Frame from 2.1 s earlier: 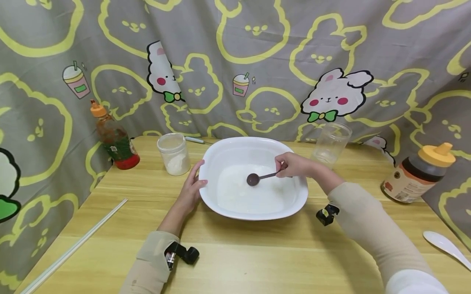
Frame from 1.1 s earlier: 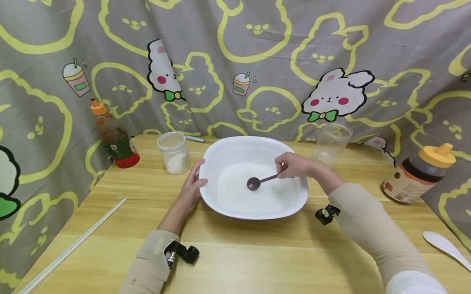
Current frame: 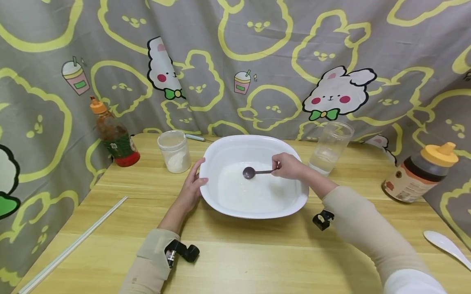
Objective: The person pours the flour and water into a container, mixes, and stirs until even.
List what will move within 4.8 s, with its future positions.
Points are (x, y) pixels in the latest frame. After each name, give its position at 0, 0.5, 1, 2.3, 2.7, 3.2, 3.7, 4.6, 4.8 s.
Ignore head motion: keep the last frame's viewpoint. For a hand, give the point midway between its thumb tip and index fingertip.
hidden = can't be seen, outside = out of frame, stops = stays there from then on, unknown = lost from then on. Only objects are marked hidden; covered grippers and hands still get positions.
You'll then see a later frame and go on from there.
brown long-handled spoon: (261, 172) (275, 165) (247, 169) (251, 175) (267, 185) (261, 165) (256, 183) (256, 177) (265, 175)
right hand: (275, 173) (287, 165) (261, 171) (268, 175) (285, 179) (275, 162) (272, 176) (274, 172) (282, 170)

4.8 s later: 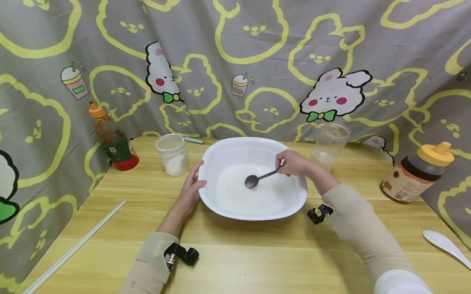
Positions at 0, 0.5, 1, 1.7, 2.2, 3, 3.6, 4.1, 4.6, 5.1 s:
brown long-handled spoon: (263, 176) (250, 170) (259, 195) (257, 169) (242, 194) (275, 168) (239, 173) (257, 199) (284, 174) (266, 163)
right hand: (280, 171) (265, 171) (276, 188) (271, 170) (261, 191) (291, 166) (254, 175) (276, 192) (300, 171) (279, 162)

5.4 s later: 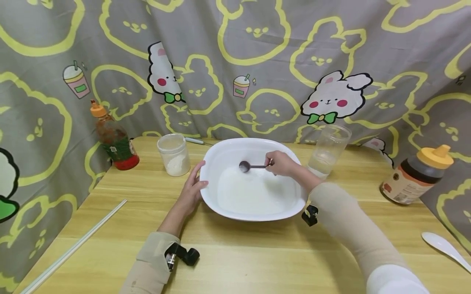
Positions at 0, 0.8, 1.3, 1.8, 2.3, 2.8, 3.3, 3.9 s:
brown long-handled spoon: (255, 167) (281, 169) (261, 163) (248, 184) (279, 174) (245, 180) (265, 203) (270, 172)
right hand: (269, 168) (294, 169) (275, 161) (266, 182) (293, 173) (261, 181) (282, 194) (285, 171)

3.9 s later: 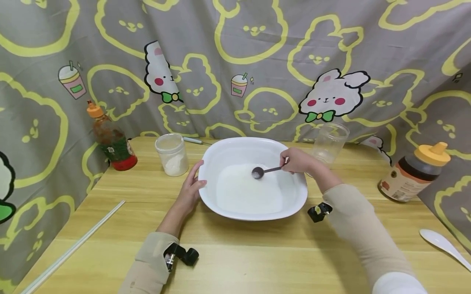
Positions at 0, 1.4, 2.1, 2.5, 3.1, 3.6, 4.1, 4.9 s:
brown long-handled spoon: (269, 171) (278, 172) (237, 181) (263, 202) (273, 177) (256, 193) (273, 172) (237, 182)
right hand: (284, 170) (294, 169) (253, 182) (280, 195) (290, 174) (276, 187) (289, 171) (252, 184)

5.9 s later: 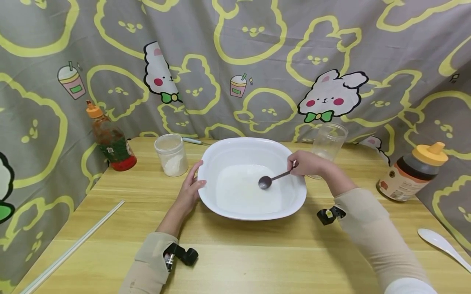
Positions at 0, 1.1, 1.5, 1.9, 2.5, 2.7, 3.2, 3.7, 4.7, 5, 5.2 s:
brown long-handled spoon: (277, 177) (236, 192) (266, 199) (274, 175) (252, 188) (264, 182) (251, 187) (271, 177) (260, 174) (260, 186) (272, 183)
right hand: (292, 174) (251, 192) (283, 189) (289, 173) (271, 184) (281, 178) (271, 183) (290, 173) (278, 174) (279, 182) (289, 178)

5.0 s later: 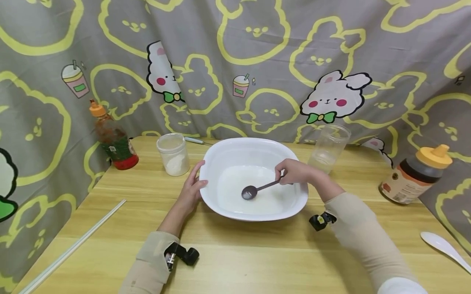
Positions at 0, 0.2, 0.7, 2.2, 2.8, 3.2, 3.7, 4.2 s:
brown long-handled spoon: (262, 187) (274, 184) (251, 174) (252, 183) (282, 185) (264, 172) (238, 193) (278, 196)
right hand: (281, 183) (291, 179) (267, 175) (271, 182) (299, 178) (280, 173) (258, 192) (296, 188)

